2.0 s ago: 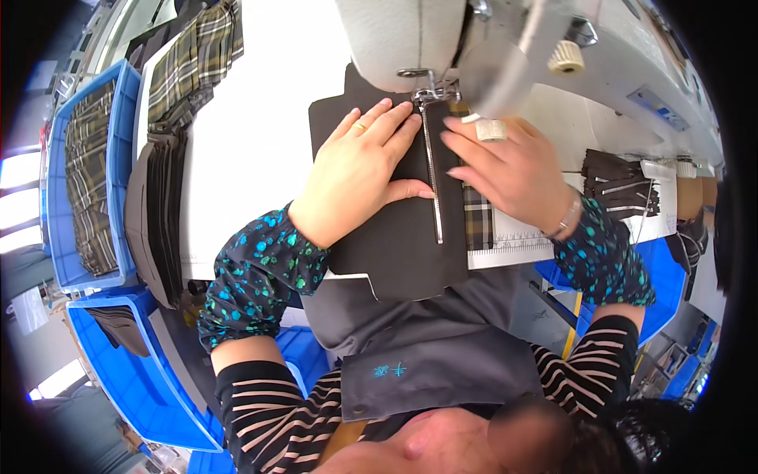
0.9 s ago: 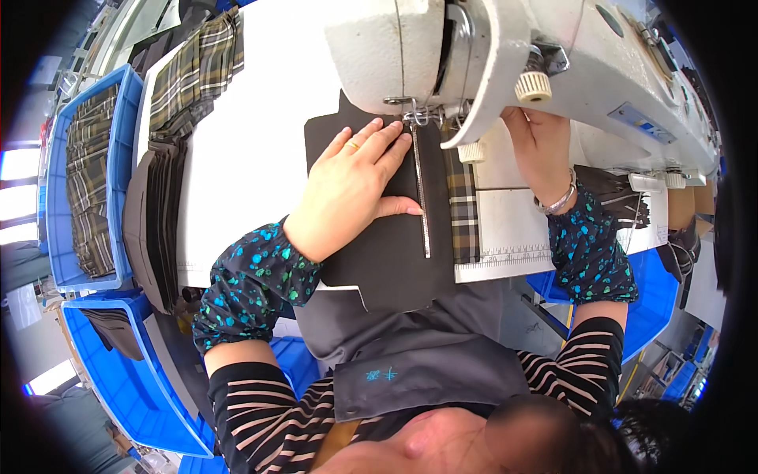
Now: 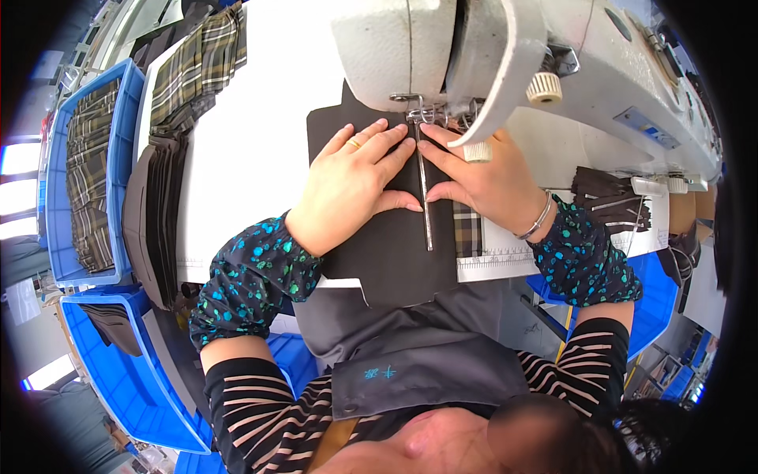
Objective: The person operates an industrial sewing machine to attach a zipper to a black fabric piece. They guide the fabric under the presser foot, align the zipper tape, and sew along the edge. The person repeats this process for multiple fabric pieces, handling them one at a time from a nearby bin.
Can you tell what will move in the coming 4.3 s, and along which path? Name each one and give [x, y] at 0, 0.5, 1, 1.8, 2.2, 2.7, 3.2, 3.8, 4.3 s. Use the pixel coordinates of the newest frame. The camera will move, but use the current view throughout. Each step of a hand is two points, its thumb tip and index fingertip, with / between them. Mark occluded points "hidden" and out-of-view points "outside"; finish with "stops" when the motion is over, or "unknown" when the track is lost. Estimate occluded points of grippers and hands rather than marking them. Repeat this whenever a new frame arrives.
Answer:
left hand: [412, 205]/[407, 139] [410, 200]/[407, 136] [410, 198]/[406, 133] [400, 257]/[405, 237] [386, 243]/[396, 231] [397, 281]/[423, 250] [402, 284]/[420, 252] [408, 246]/[415, 205] [410, 251]/[410, 186]
right hand: [432, 201]/[428, 151] [431, 196]/[427, 147] [434, 181]/[440, 146] [465, 261]/[459, 241] [442, 264]/[434, 245] [439, 279]/[453, 277] [444, 285]/[457, 280] [437, 270]/[432, 243] [436, 253]/[429, 196]

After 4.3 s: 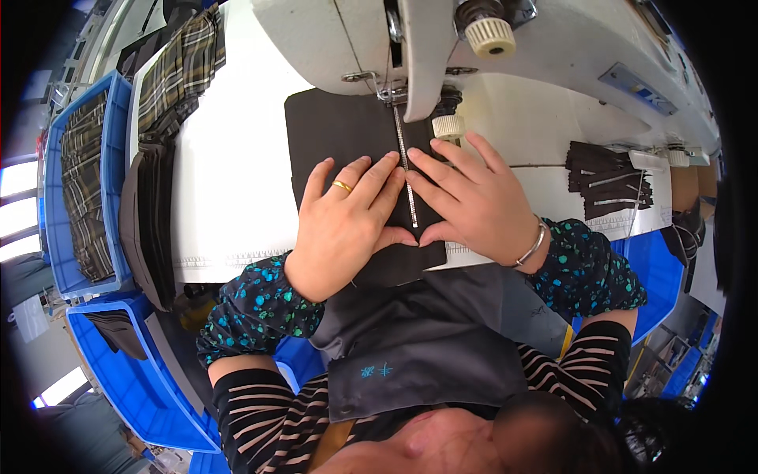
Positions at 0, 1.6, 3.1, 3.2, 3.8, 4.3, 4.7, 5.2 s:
black fabric panel with zipper and plaid lining: [380, 175] [373, 132] [370, 94] [370, 94] [365, 91] [366, 82] stops
left hand: [401, 238]/[397, 171] [394, 183]/[391, 120] [396, 174]/[392, 134] [397, 177]/[393, 134] [401, 177]/[395, 129] [403, 167]/[392, 124] [399, 164]/[388, 128] [401, 160]/[389, 123]
right hand: [428, 238]/[416, 180] [414, 184]/[421, 144] [421, 187]/[426, 148] [420, 186]/[426, 148] [420, 187]/[419, 142] [428, 143]/[438, 133] [435, 128]/[440, 127] [418, 149]/[413, 133]

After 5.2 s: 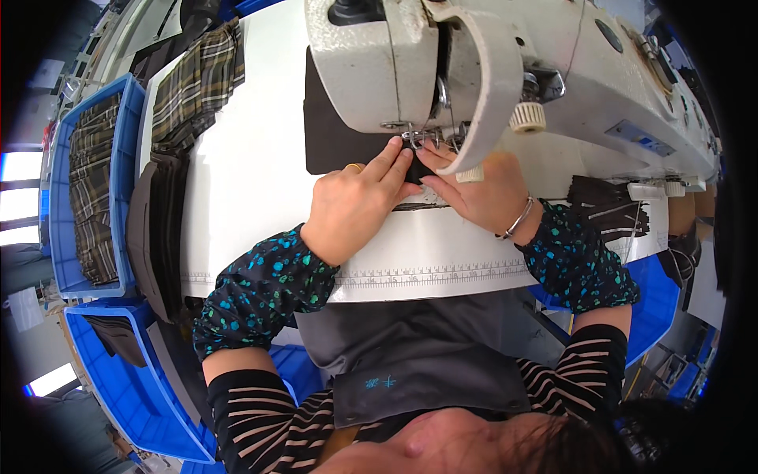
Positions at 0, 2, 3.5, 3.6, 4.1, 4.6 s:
black fabric panel with zipper and plaid lining: [379, 114] [382, 110] [455, 137] [475, 139] [477, 137] [501, 146]
left hand: [412, 190]/[401, 154] [412, 183]/[408, 146] [420, 204]/[410, 176] [423, 199]/[417, 175] [418, 170]/[440, 135] [429, 154]/[445, 140]
right hand: [428, 180]/[424, 165] [705, 169]/[704, 164] [700, 160]/[697, 154] [694, 178]/[697, 174] [702, 180]/[697, 167] [459, 247]/[458, 211]

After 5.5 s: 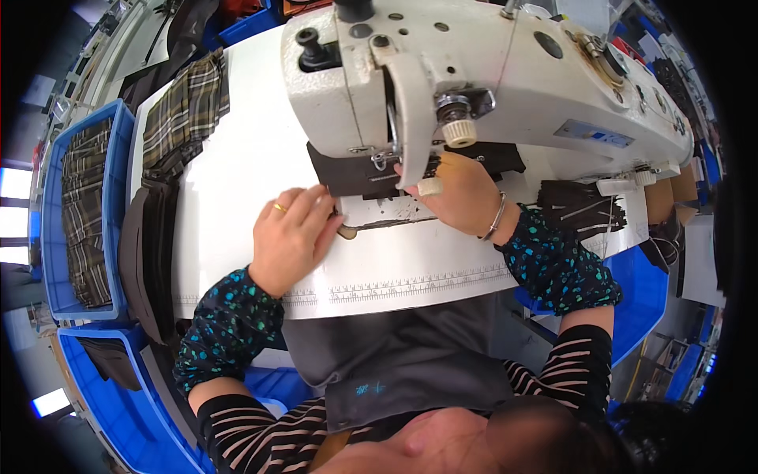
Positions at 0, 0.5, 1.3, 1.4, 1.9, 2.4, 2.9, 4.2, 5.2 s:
left hand: [337, 218]/[331, 198] [331, 172]/[332, 157] [336, 164]/[357, 127] [338, 163]/[361, 125] [326, 144]/[333, 111] [363, 206]/[374, 176] [368, 201]/[384, 169] [373, 196]/[389, 166] [378, 199]/[392, 167]
right hand: [413, 195]/[414, 177] [422, 183]/[411, 168] [430, 180]/[416, 169] [425, 185]/[415, 172] [427, 195]/[413, 167] [439, 196]/[419, 167] [631, 154]/[635, 140] [702, 135]/[702, 132] [683, 169]/[680, 165]

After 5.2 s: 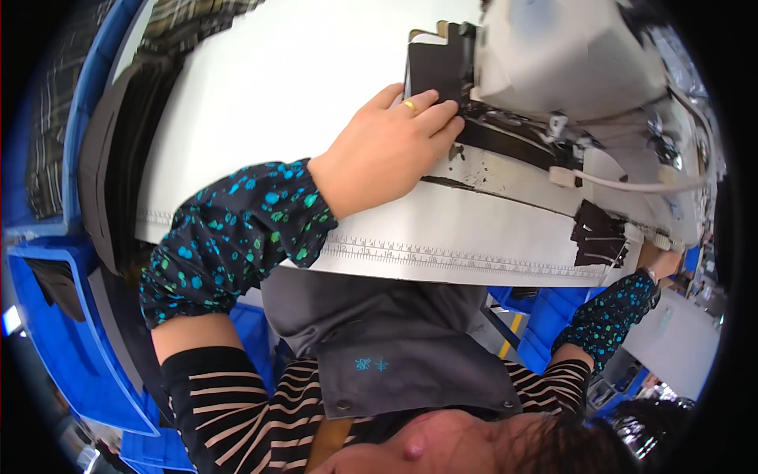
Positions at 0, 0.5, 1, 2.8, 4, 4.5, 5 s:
black fabric panel with zipper and plaid lining: [491, 124] [500, 122] [497, 119] [510, 124] [492, 114] [492, 111] [480, 198]
left hand: [426, 147]/[455, 119] [415, 144]/[435, 113] [413, 139]/[428, 118] [426, 138]/[441, 119] [400, 127]/[423, 111] [434, 147]/[456, 137] [433, 213]/[454, 188]
right hand: [676, 242]/[674, 236] [467, 153]/[465, 135] [465, 143]/[462, 123] unknown

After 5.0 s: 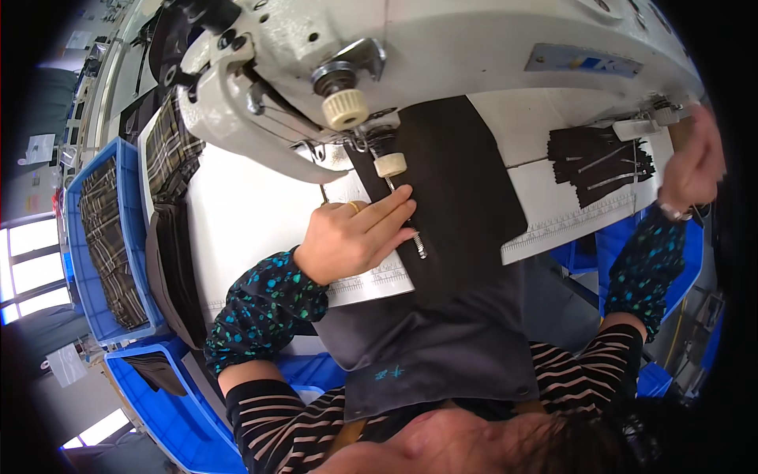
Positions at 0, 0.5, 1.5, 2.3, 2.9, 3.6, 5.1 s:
black fabric panel with zipper and plaid lining: [441, 196] [429, 199] [427, 202] [426, 200] [427, 186] [423, 190] [428, 196]
left hand: [404, 230]/[407, 202] [384, 213]/[363, 159] [387, 213]/[367, 154] [386, 206]/[363, 150] [348, 214]/[341, 188] [400, 275]/[401, 262] [393, 290]/[390, 278]
right hand: [653, 122]/[650, 102] [407, 214]/[400, 167] [413, 208]/[385, 156] [405, 202]/[399, 158] [430, 288]/[402, 255] [440, 297]/[426, 236] [432, 295]/[419, 259]

